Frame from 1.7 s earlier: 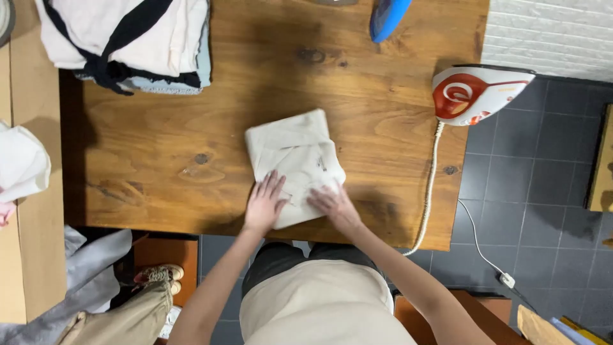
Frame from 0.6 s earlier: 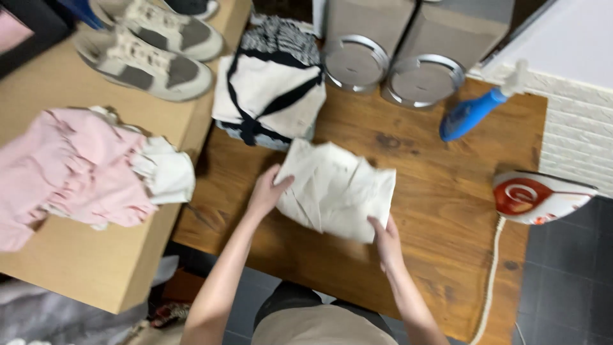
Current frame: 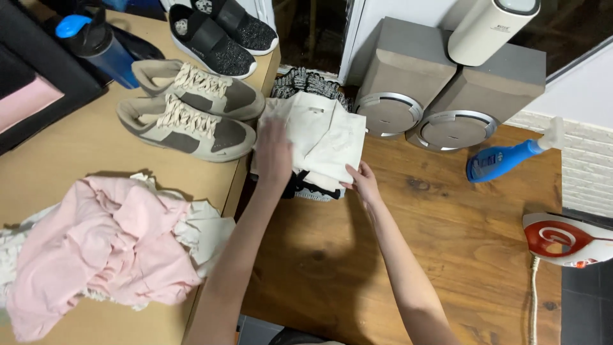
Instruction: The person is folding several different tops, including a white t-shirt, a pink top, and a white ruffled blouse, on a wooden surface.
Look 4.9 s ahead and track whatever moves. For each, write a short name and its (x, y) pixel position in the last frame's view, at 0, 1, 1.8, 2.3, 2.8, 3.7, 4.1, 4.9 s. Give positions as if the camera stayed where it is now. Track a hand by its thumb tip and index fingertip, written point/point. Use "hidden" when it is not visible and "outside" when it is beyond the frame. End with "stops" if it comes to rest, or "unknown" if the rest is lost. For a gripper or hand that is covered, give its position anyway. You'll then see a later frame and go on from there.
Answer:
folded white collared shirt: (312, 137) (314, 135) (326, 137) (319, 137) (317, 145) stops
pink top: (105, 247) (105, 247) (105, 247) (105, 247) (107, 239) (304, 327) (413, 289) (503, 301)
stack of folded clothes: (306, 185) (309, 189) (330, 184) (316, 189) stops
left hand: (291, 138)/(284, 115) (300, 152)/(287, 134) (324, 160)/(311, 140) (317, 173)/(313, 153) (132, 243)/(89, 230) outside/(275, 264) (369, 289)/(362, 263) (449, 270)/(446, 269)
right hand: (346, 164)/(351, 159) (339, 198)/(337, 196) (399, 162)/(412, 152) (324, 164)/(323, 145) (216, 259)/(205, 255) (342, 331)/(304, 302) (507, 312)/(499, 284) (594, 344)/(599, 339)

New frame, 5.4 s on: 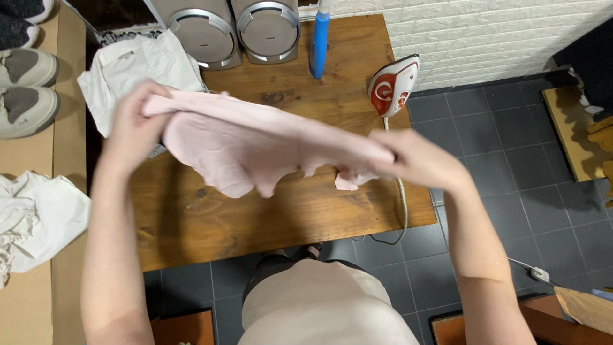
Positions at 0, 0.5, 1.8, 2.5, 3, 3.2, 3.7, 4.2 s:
pink top: (263, 142) (293, 140) (292, 173) (302, 169) (302, 168) (301, 164) stops
left hand: (177, 109)/(173, 104) (301, 17)/(307, 21) (260, 176)/(247, 157) (275, 137)/(264, 119) (259, 223)/(246, 213) (264, 217)/(252, 219) (256, 209)/(248, 210) (277, 249)/(277, 222)
right hand: (368, 164)/(374, 164) (356, 162)/(357, 153) (325, 163)/(334, 145) (335, 130)/(343, 116) (354, 220)/(355, 200) (359, 220)/(356, 204) (363, 217)/(356, 204) (364, 214)/(359, 205)

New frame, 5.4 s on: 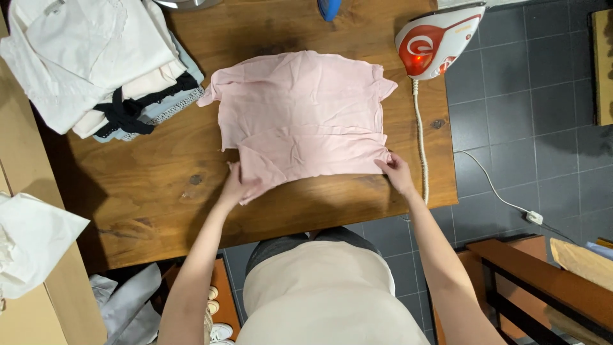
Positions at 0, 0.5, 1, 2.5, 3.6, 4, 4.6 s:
pink top: (302, 120) (308, 147) (311, 152) (307, 170) (280, 179) (280, 179) (324, 164)
left hand: (262, 181)/(246, 162) (243, 166)/(235, 151) (248, 114)/(243, 99) (281, 195)/(277, 176) (249, 200)/(233, 202) (254, 196)/(251, 200) (347, 198)/(342, 184)
right hand: (373, 161)/(379, 154) (385, 172)/(396, 159) (366, 121)/(377, 101) (360, 161)/(380, 167) (247, 156)/(236, 132) (254, 157)/(244, 151) (359, 148)/(348, 142)

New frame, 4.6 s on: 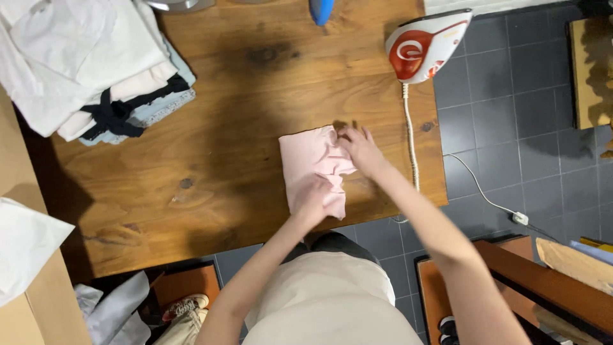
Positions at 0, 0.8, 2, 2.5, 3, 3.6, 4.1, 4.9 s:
pink top: (314, 168) (303, 183) (56, 44) (44, 46) stops
white ruffled blouse: (27, 244) (27, 244) (27, 244) (3, 224) (16, 210) (7, 183) (144, 97) (237, 151)
left hand: (337, 202)/(332, 188) (287, 179)/(275, 176) (37, 84)/(10, 82) outside outside outside outside (82, 172)/(55, 150)
right hand: (348, 152)/(337, 146) (308, 203)/(322, 209) (148, 51)/(160, 35) (174, 160)/(169, 155) outside outside outside (304, 133)/(286, 102)

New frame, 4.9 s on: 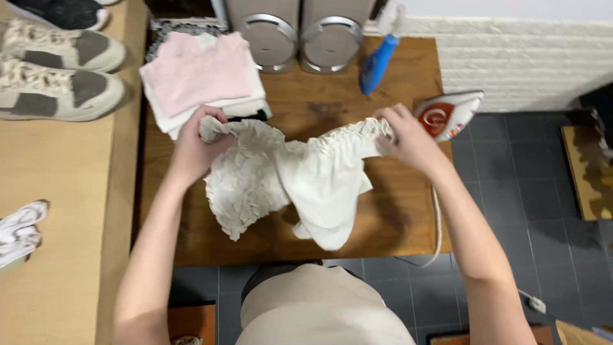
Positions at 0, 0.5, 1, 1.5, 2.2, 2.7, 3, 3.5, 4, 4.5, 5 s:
white ruffled blouse: (287, 177) (323, 171) (353, 194) (391, 158) (359, 216) (333, 219) (327, 225) (334, 223) stops
left hand: (233, 140)/(227, 120) (334, 147)/(323, 152) (302, 159)/(303, 139) (344, 214)/(330, 186) (215, 174)/(211, 172) (322, 187)/(308, 180) (325, 195)/(319, 192) (324, 201)/(324, 193) (339, 210)/(342, 210) (335, 216)/(336, 211) (335, 212)/(337, 209)
right hand: (379, 142)/(373, 117) (360, 178)/(373, 144) (404, 150)/(391, 148) (511, 131)/(497, 129) (471, 200)/(462, 195) (364, 190)/(364, 182) (335, 200)/(342, 182) (355, 208)/(356, 200) (343, 203)/(341, 197) (337, 212)/(341, 209) (336, 221)/(340, 209)

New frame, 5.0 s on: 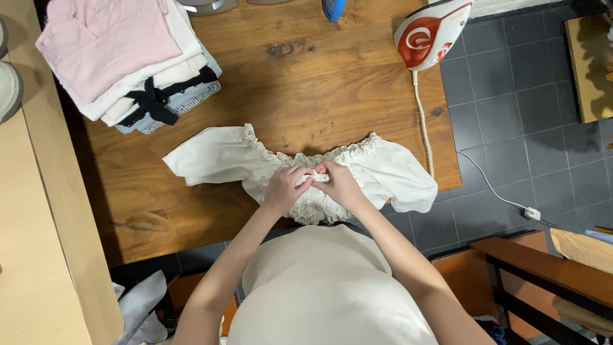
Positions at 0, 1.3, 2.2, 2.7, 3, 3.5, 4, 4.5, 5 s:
white ruffled blouse: (314, 192) (309, 188) (346, 149) (421, 69) (347, 109) (319, 110) (321, 114) (328, 124) (320, 99)
left hand: (311, 178)/(313, 174) (307, 176)/(299, 169) (251, 98)/(246, 84) outside (258, 27)/(267, 25) (299, 179)/(291, 162) (308, 225)/(322, 212) (309, 198)/(316, 189) (277, 106)/(263, 98)
right hand: (313, 188)/(315, 173) (316, 178)/(315, 164) (473, 148)/(480, 138) (485, 223)/(485, 226) (324, 221)/(323, 207) (353, 184)/(355, 162) (350, 222)/(365, 207) (390, 189)/(382, 182) (362, 110)/(371, 100)

